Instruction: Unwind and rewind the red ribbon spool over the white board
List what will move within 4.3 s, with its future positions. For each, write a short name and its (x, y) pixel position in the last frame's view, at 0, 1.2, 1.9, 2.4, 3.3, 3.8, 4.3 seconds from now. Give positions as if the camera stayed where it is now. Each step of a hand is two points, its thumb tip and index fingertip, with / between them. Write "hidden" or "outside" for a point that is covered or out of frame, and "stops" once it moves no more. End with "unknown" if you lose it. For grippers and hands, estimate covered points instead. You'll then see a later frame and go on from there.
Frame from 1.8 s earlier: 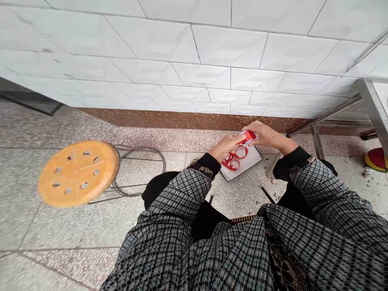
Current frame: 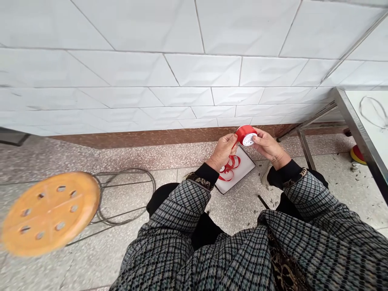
red ribbon spool: (246, 135) (239, 143) (240, 143) (233, 144) (239, 144) (235, 144) (233, 146)
left hand: (239, 134)/(234, 144) (229, 152)/(224, 157) (235, 147)/(230, 151) (224, 144)/(226, 154) (235, 148)/(229, 153) (230, 142)/(227, 154) (230, 140)/(227, 152)
right hand: (252, 138)/(244, 131) (240, 151)/(234, 139) (244, 152)/(235, 136) (237, 153)/(227, 137) (242, 153)/(236, 138) (238, 154)/(231, 138) (233, 156)/(228, 139)

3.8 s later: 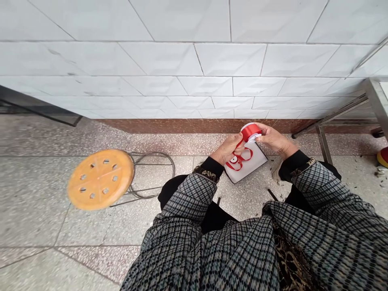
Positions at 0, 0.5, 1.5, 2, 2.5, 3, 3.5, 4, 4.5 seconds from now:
left hand: (246, 130)/(242, 142) (246, 129)/(242, 141) (247, 135)/(238, 140) (243, 129)/(237, 137) (242, 130)/(240, 139) (243, 127)/(238, 140) (253, 136)/(245, 143) (249, 135)/(240, 141) (250, 132)/(240, 140)
right hand: (253, 142)/(247, 128) (248, 145)/(244, 129) (254, 143)/(250, 129) (254, 139)/(248, 126) (255, 136)/(249, 123) (248, 140)/(245, 126) (255, 145)/(250, 133) (255, 145)/(252, 133) (254, 141)/(251, 128)

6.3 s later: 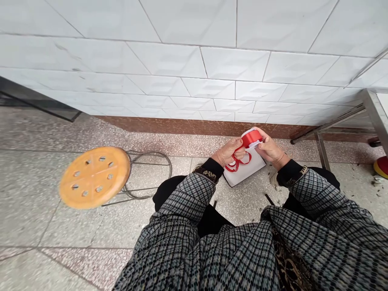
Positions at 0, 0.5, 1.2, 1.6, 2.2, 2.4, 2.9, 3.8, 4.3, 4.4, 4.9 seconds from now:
red ribbon spool: (252, 138) (252, 140) (259, 141) (260, 140) (259, 137) (256, 136) (257, 133) (252, 128) (248, 131) (247, 133) (249, 144)
left hand: (244, 140)/(243, 146) (249, 140)/(246, 145) (250, 146)/(246, 149) (251, 144)/(243, 149) (250, 141)/(242, 148) (249, 138)/(243, 146) (245, 135)/(237, 144) (243, 129)/(235, 138) (242, 128)/(239, 140) (241, 128)/(239, 142) (250, 142)/(241, 150)
right hand: (257, 147)/(247, 128) (251, 150)/(247, 135) (258, 149)/(254, 139) (259, 149)/(255, 137) (260, 146)/(256, 132) (259, 143)/(253, 130) (258, 140)/(253, 126) (258, 132)/(250, 117) (255, 135)/(240, 120) (254, 137)/(238, 122) (249, 153)/(243, 141)

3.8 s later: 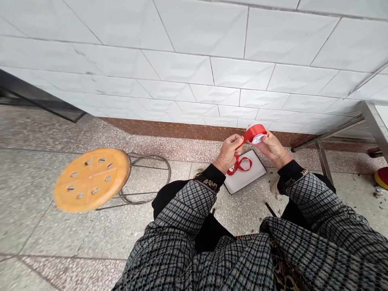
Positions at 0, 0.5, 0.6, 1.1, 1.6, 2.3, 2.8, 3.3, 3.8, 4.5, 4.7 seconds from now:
red ribbon spool: (256, 134) (251, 137) (250, 139) (252, 150) (260, 150) (260, 146) (259, 144) (256, 141) (252, 139) stops
left hand: (247, 135)/(238, 143) (246, 134)/(242, 146) (245, 134)/(242, 147) (253, 148)/(244, 155) (253, 153)/(247, 156) (251, 150)/(243, 156) (251, 146)/(244, 153) (249, 143)/(246, 150) (244, 142)/(244, 151) stops
right hand: (261, 138)/(253, 123) (259, 140)/(243, 126) (258, 142)/(241, 128) (251, 159)/(246, 147) (259, 158)/(253, 148) (258, 156)/(255, 142) (260, 152)/(255, 138) (261, 147)/(253, 133) (256, 145)/(246, 127) stops

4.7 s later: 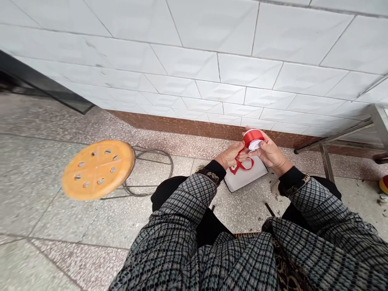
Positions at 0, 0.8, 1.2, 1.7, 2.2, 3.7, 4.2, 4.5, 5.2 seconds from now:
red ribbon spool: (253, 140) (266, 154) (271, 149) (267, 153) (268, 149) (261, 148) (280, 127) (323, 138) hidden
left hand: (248, 140)/(245, 151) (272, 156)/(255, 160) (272, 154)/(258, 159) (264, 152)/(252, 158) (263, 150)/(254, 159) (259, 145)/(250, 155) (273, 107)/(260, 131) (327, 89)/(282, 129) unknown
right hand: (260, 142)/(249, 126) (264, 162)/(255, 148) (269, 157)/(263, 144) (266, 164)/(261, 148) (268, 156)/(264, 139) (258, 158)/(254, 136) (270, 150)/(268, 117) (305, 160)/(312, 125) unknown

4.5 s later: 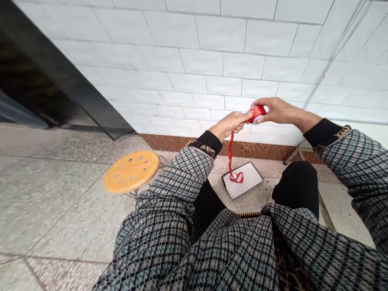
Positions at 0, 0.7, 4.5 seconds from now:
red ribbon spool: (256, 114) (268, 77) outside
left hand: (249, 99)/(244, 114) (266, 58)/(251, 80) outside
right hand: (254, 123)/(252, 111) (262, 78)/(266, 68) unknown

